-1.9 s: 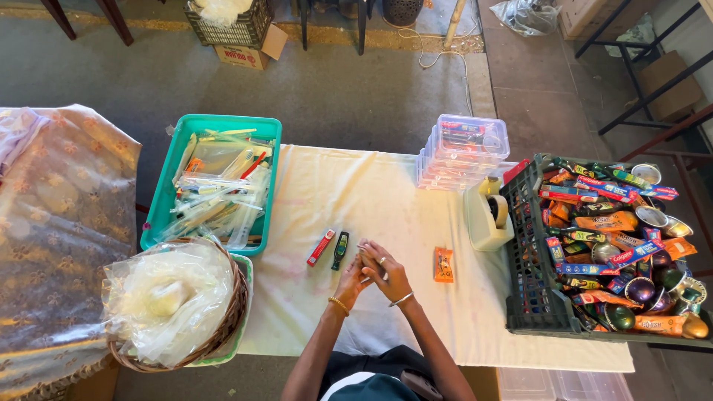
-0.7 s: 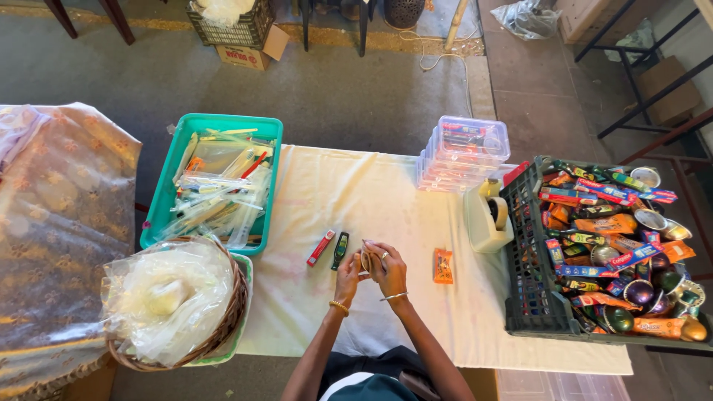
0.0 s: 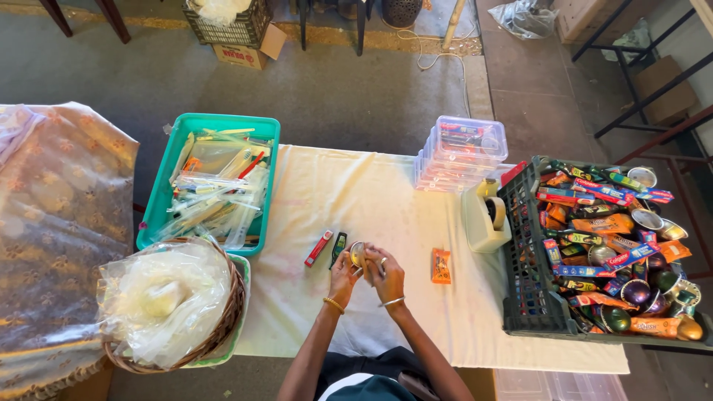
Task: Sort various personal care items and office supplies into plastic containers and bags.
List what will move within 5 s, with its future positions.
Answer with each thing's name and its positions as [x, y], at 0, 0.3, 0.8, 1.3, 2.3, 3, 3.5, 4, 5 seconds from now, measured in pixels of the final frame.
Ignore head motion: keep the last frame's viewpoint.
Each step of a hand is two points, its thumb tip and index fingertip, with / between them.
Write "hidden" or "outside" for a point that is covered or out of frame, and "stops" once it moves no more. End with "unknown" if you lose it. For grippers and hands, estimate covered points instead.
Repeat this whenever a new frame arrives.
small metallic cup: [358, 254] [360, 260] [358, 259] [356, 262] hidden [358, 248] [358, 247] [361, 249] [375, 265]
left hand: [346, 252]/[357, 245] [352, 256]/[361, 250] [347, 252]/[355, 244] [354, 256]/[356, 248] [361, 257]/[367, 252] [346, 251]/[353, 241] [348, 251]/[355, 243] [355, 249]/[357, 237] [378, 276]/[375, 249]
right hand: [368, 260]/[368, 250] [368, 259]/[365, 247] [370, 265]/[366, 250] [372, 268]/[362, 253] [368, 263]/[363, 252] [368, 263]/[368, 249] [368, 263]/[368, 248] [373, 256]/[375, 242] [390, 251]/[376, 254]

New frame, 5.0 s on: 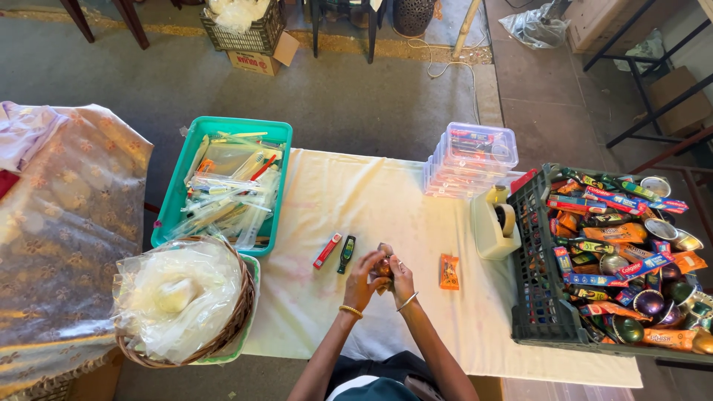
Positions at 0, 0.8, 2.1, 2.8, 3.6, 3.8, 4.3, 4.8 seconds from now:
brownish wiping cloth: [384, 258] [367, 264] [380, 255] [383, 255] [380, 252] [383, 253] stops
left hand: [384, 279]/[381, 252] [358, 257]/[375, 252] [379, 276]/[383, 256] [380, 275]/[385, 257] [377, 277]/[377, 263] [375, 277]/[382, 259] [381, 275]/[383, 257] [381, 275]/[385, 257]
right hand: [396, 255]/[383, 258] [373, 267]/[369, 250] [389, 256]/[384, 244] [397, 255]/[379, 257] [382, 258]/[384, 245] [393, 257]/[380, 254] [393, 255]/[382, 255] [396, 255]/[388, 242]

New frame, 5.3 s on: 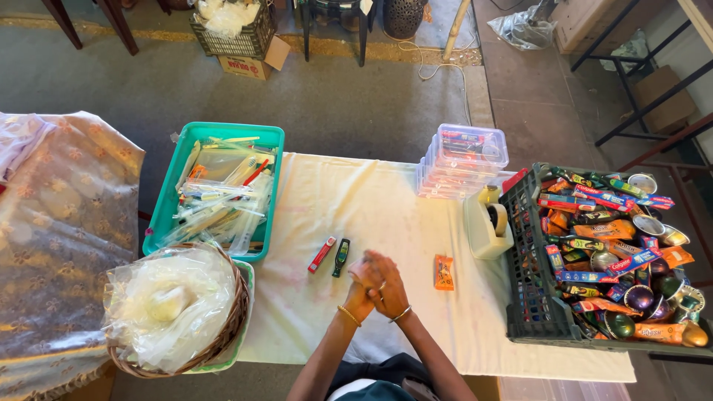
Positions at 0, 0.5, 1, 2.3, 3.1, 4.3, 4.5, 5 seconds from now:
small metallic cup: hidden hidden hidden [373, 276] [388, 271] [339, 259] [332, 257] [332, 257]
brownish wiping cloth: [367, 271] [384, 255] [397, 258] [375, 261] [386, 281] [421, 262] [398, 260] [376, 251]
orange soap packet: [443, 273] [443, 273] [443, 273] [443, 273] [443, 273] [417, 282] [394, 273] [362, 265]
left hand: [367, 263]/[384, 257] [369, 261]/[379, 251] [387, 273]/[392, 267] [376, 278]/[377, 267] [374, 285]/[388, 270] [336, 279]/[335, 252] [367, 265]/[362, 252] [364, 264]/[368, 264]
right hand: [373, 285]/[371, 257] [374, 265]/[381, 253] [403, 258]/[403, 246] [384, 260]/[380, 257] [397, 258]/[376, 261] [416, 274]/[434, 264] [391, 263]/[407, 261] [381, 252]/[387, 247]

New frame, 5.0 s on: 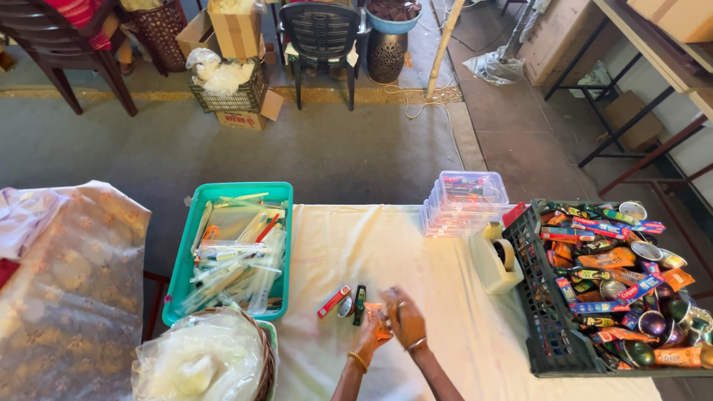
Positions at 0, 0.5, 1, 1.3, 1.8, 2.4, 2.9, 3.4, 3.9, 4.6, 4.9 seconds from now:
brownish wiping cloth: [388, 300] [397, 301] [389, 310] [418, 307] [396, 307] [410, 309] [410, 311] [406, 311] [409, 313] [425, 313] [413, 309]
orange soap packet: [378, 320] [380, 319] [383, 319] [398, 333] [392, 336] [394, 336] [394, 328] [393, 319] [393, 310] [400, 319] [407, 339]
left hand: [374, 310]/[377, 309] [364, 304]/[389, 302] [349, 300]/[379, 302] [379, 304]/[405, 310] [371, 305]/[388, 316] [379, 300]/[399, 300] [382, 297]/[399, 297] [374, 298]/[398, 301] [369, 297]/[403, 302] [383, 300]/[399, 304] [414, 323]/[411, 322]
right hand: [393, 301]/[398, 294] [376, 325]/[378, 305] [376, 323]/[374, 307] [400, 309]/[399, 295] [387, 314]/[387, 299] [392, 318]/[390, 301] [394, 327]/[392, 302] [390, 320]/[385, 302] [392, 318]/[388, 300] [396, 317]/[394, 299] [408, 303]/[407, 304]

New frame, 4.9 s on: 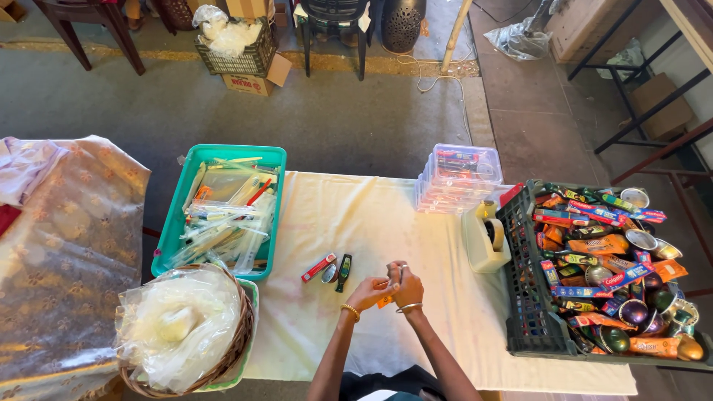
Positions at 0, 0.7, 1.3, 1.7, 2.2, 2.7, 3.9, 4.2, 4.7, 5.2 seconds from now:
brownish wiping cloth: [397, 272] [387, 273] [409, 276] [418, 275] [412, 263] [400, 280] [398, 271] [388, 276] stops
orange soap packet: [384, 296] [393, 296] [401, 295] [412, 295] [398, 294] [390, 304] [385, 297] [371, 270] [370, 278] [369, 278]
left hand: [396, 285]/[395, 285] [383, 266]/[373, 268] [402, 314]/[401, 287] [413, 312]/[410, 289] [401, 275]/[412, 273] [409, 296]/[396, 301] [387, 273]/[395, 274] [364, 260]/[379, 261] stops
right hand: [391, 266]/[392, 267] [404, 264]/[396, 253] [426, 262]/[411, 263] [439, 263]/[418, 266] [398, 265]/[406, 247] [398, 266]/[394, 273] [394, 269]/[405, 251] [368, 285]/[366, 265] [369, 282]/[369, 263] [367, 284]/[364, 268]

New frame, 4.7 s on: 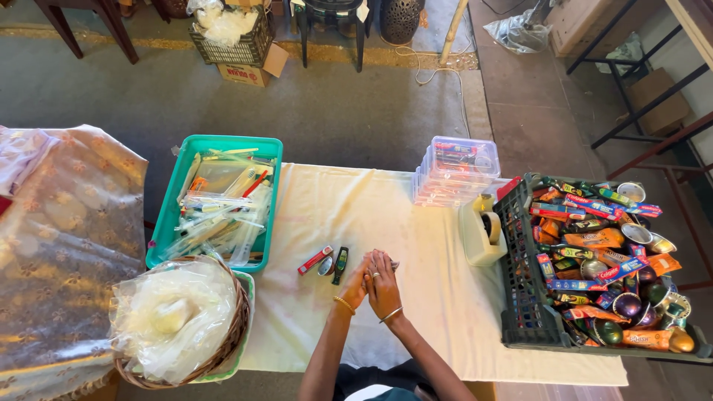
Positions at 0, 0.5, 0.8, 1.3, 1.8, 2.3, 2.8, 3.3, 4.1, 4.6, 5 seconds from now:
brownish wiping cloth: [391, 266] [389, 268] [392, 268] [396, 269] [395, 268] [394, 267] [392, 275] [379, 281] [416, 269] [416, 266] [381, 279]
orange soap packet: [369, 271] [368, 270] [372, 296] [369, 281] [373, 290] [378, 295] [382, 299] [373, 258] [390, 267] [388, 275] [379, 271]
left hand: [361, 251]/[375, 250] [360, 251]/[377, 252] [388, 269]/[383, 285] [368, 253]/[377, 260] [381, 258]/[382, 280] [360, 249]/[381, 250] [400, 289]/[390, 292] [374, 263]/[372, 249] [389, 273]/[389, 261] [386, 273]/[383, 269] [384, 281]/[387, 273]
right hand: [368, 274]/[368, 256] [366, 276]/[363, 260] [378, 273]/[375, 266] [376, 270]/[375, 256] [377, 276]/[376, 264] [371, 273]/[371, 254] [395, 264]/[389, 278] [380, 267]/[375, 278] [409, 262]/[408, 261] [417, 263]/[418, 244] [392, 271]/[395, 265]

